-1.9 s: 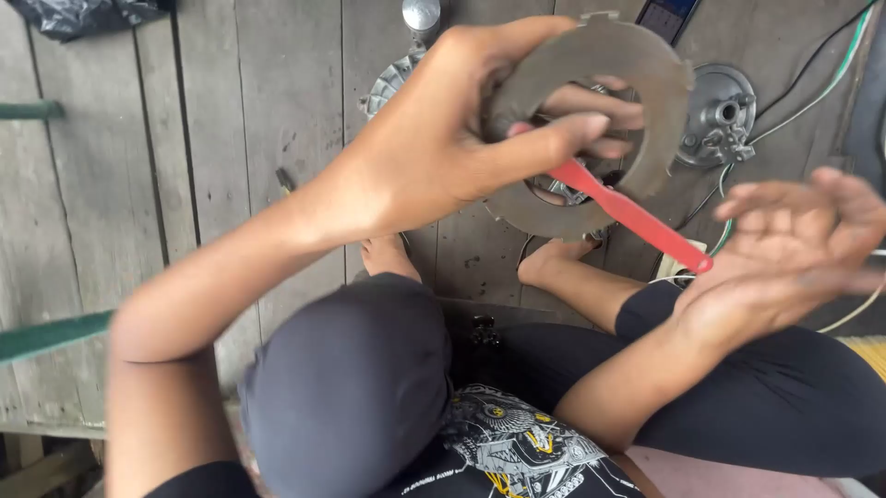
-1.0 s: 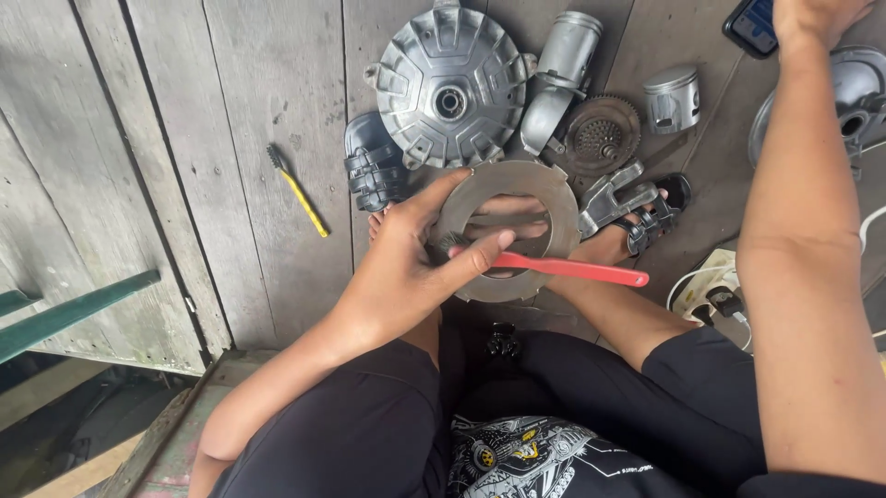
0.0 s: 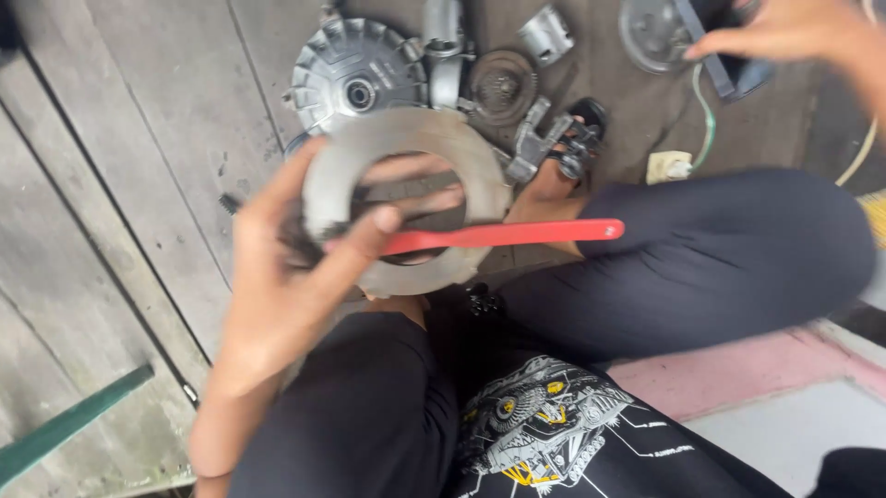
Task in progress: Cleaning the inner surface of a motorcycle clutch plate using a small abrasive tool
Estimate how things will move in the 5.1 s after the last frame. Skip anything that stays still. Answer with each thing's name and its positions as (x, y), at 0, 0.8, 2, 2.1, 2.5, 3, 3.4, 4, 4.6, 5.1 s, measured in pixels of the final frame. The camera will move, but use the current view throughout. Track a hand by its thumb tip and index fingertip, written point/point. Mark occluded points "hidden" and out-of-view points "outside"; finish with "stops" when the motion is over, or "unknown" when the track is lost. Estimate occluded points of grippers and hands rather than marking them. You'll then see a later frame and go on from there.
metal clutch plate ring: (407, 202) (385, 371) outside outside outside outside outside outside outside outside
red-handled small brush: (478, 235) (505, 401) outside outside (503, 453) (495, 443) (477, 467) (468, 475) (470, 483) (519, 436)
black smartphone: (728, 53) (615, 306) (674, 383) stops
left hand: (397, 210)/(396, 151) (332, 445)/(336, 377) outside/(510, 471) outside/(501, 471) outside/(477, 470) outside/(468, 465) outside/(448, 456) outside/(442, 465) outside/(447, 461) outside/(453, 465)
right hand: (659, 61)/(672, 32) (597, 293)/(629, 288) (581, 466)/(643, 490) (572, 480)/(630, 497) (548, 438)/(543, 457) (548, 453)/(534, 454) (529, 459)/(511, 462) (526, 463)/(507, 464) (531, 471)/(510, 470) (557, 454)/(545, 448)

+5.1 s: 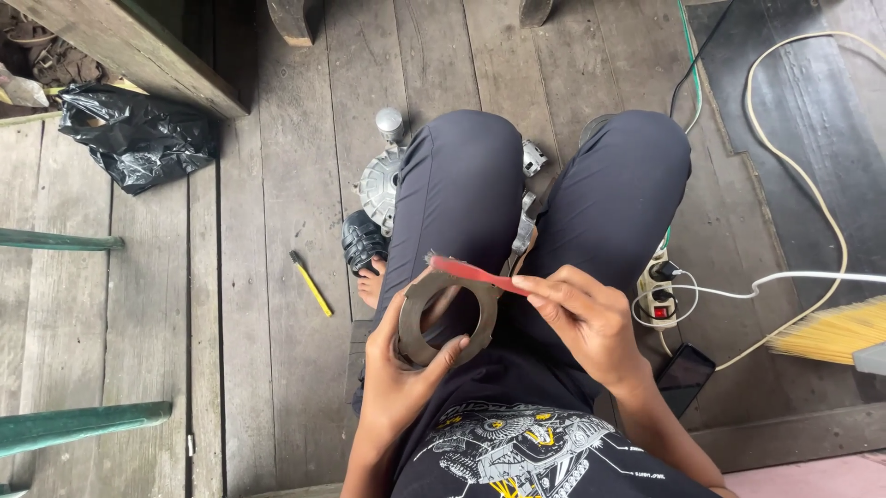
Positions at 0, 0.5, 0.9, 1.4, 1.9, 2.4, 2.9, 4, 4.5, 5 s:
red-handled small brush: (491, 279) (447, 331) (444, 335) (483, 287) (452, 345) (487, 280) (457, 349) (473, 333) (499, 288) (479, 332)
left hand: (468, 337)/(437, 269) (450, 329)/(423, 270) (440, 328)/(418, 269) (481, 373)/(432, 267) (468, 357)/(414, 260) (469, 358)/(416, 260) (468, 357)/(418, 262) (485, 362)/(446, 267) (486, 364)/(454, 269) (483, 364)/(457, 275)
right hand: (526, 308)/(512, 288) (501, 334)/(483, 316) (495, 337)/(477, 320) (520, 310)/(507, 293) (508, 345)/(488, 326) (525, 306)/(515, 288) (504, 347)/(487, 328) (515, 337)/(502, 321) (535, 311)/(525, 292) (523, 335)/(510, 319)

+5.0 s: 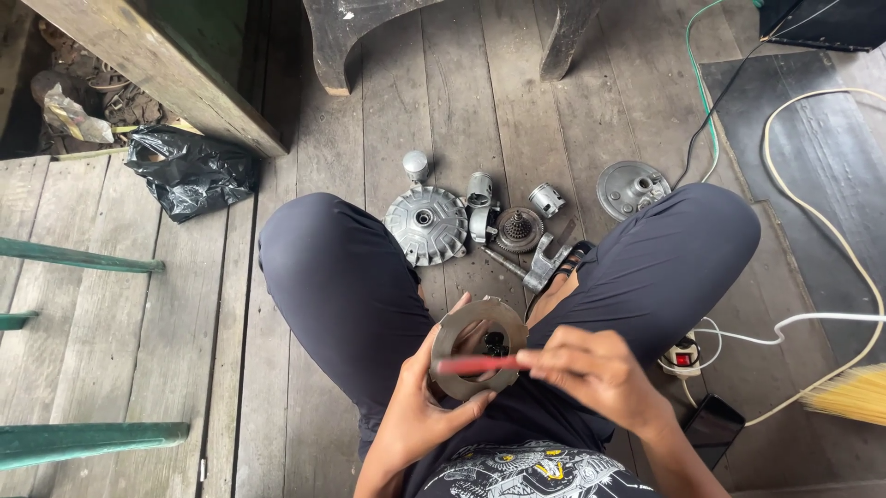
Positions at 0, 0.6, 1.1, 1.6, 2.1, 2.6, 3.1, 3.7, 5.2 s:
red-handled small brush: (493, 364) (488, 371) (510, 326) (497, 352) (499, 344) (519, 303) (484, 367) (501, 347) (495, 349)
right hand: (536, 370)/(523, 352) (534, 372)/(516, 352) (546, 349)/(533, 330) (537, 364)/(525, 343) (538, 355)/(526, 336) (552, 330)/(545, 311) (521, 363)/(513, 357) (532, 353)/(524, 348) (533, 364)/(522, 345)

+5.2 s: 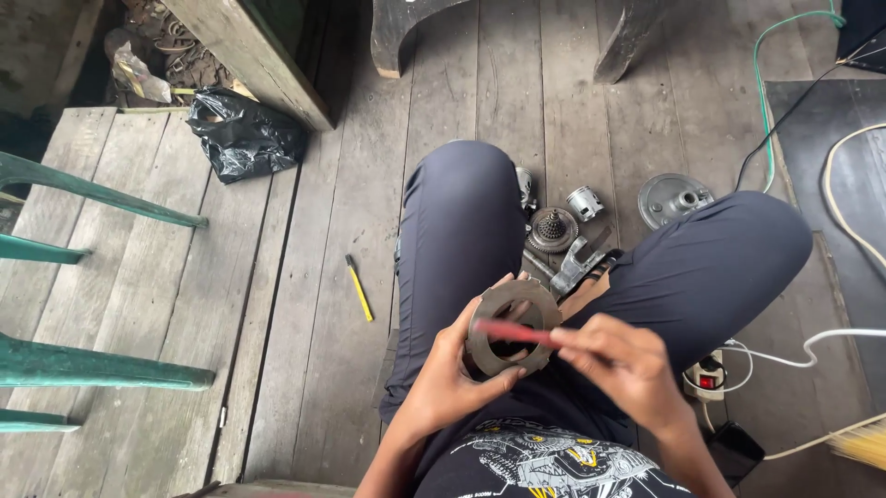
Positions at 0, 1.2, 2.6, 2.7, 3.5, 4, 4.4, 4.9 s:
red-handled small brush: (529, 335) (542, 311) (531, 332) (519, 350) (533, 330) (548, 305) (544, 318) (519, 342)
right hand: (565, 354)/(557, 333) (577, 337)/(573, 326) (557, 346)/(552, 339) (551, 353)/(546, 348) (560, 342)/(553, 334) (568, 328)/(563, 318) (562, 337)/(557, 326) (551, 353)/(545, 346)

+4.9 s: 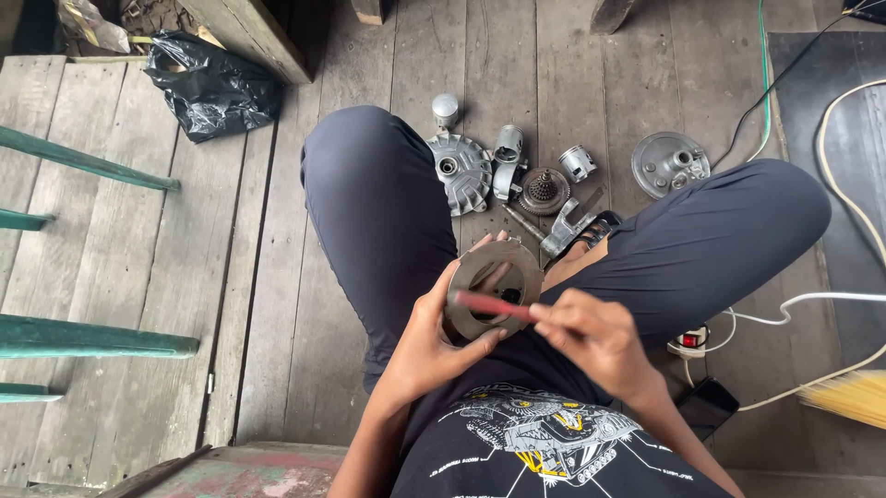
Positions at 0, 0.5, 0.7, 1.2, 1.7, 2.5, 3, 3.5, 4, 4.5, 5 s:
red-handled small brush: (507, 308) (533, 267) (498, 318) (529, 272) (532, 271) (515, 290) (502, 302) (533, 266) (511, 290) stops
right hand: (540, 319)/(534, 312) (553, 293)/(550, 286) (531, 323)/(524, 317) (556, 295)/(549, 288) (558, 294)/(551, 288) (541, 308)/(536, 303) (532, 312)/(526, 310) (554, 300)/(550, 284) (542, 312)/(538, 296) (546, 311)/(539, 292) (543, 315)/(539, 301)

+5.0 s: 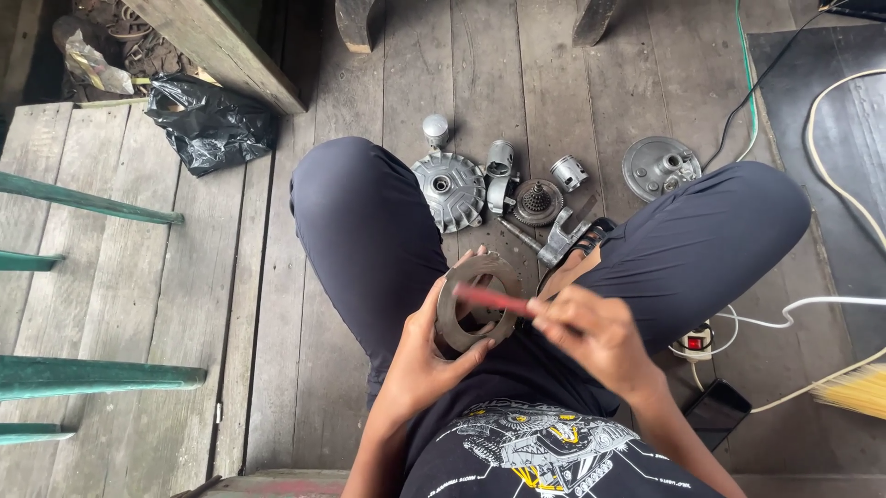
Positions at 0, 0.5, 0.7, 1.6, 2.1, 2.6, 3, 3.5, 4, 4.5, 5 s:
metal clutch plate ring: (479, 303) (481, 304) (483, 305) (515, 328) (486, 320) (491, 300) (516, 294) (507, 287) (497, 276) (501, 295) (498, 304)
red-handled small brush: (509, 303) (495, 329) (509, 307) (550, 329) (528, 315) (543, 284) (532, 279) (514, 303) (535, 256) (501, 316) (522, 287)
left hand: (494, 341)/(478, 262) (494, 339)/(473, 255) (500, 340)/(476, 256) (529, 403)/(511, 269) (462, 391)/(499, 263) (469, 344)/(494, 264) (483, 316)/(509, 274) (483, 312)/(497, 266) (461, 303)/(498, 238) (461, 306)/(515, 246) (455, 310)/(516, 261)
right hand: (538, 327)/(533, 313) (531, 337)/(520, 321) (538, 329)/(532, 313) (566, 339)/(563, 315) (556, 332)/(544, 306) (554, 302)/(544, 284) (544, 297)/(535, 276) (535, 317)/(525, 302) (555, 284)/(542, 263) (529, 334)/(518, 302) (540, 317)/(532, 285)

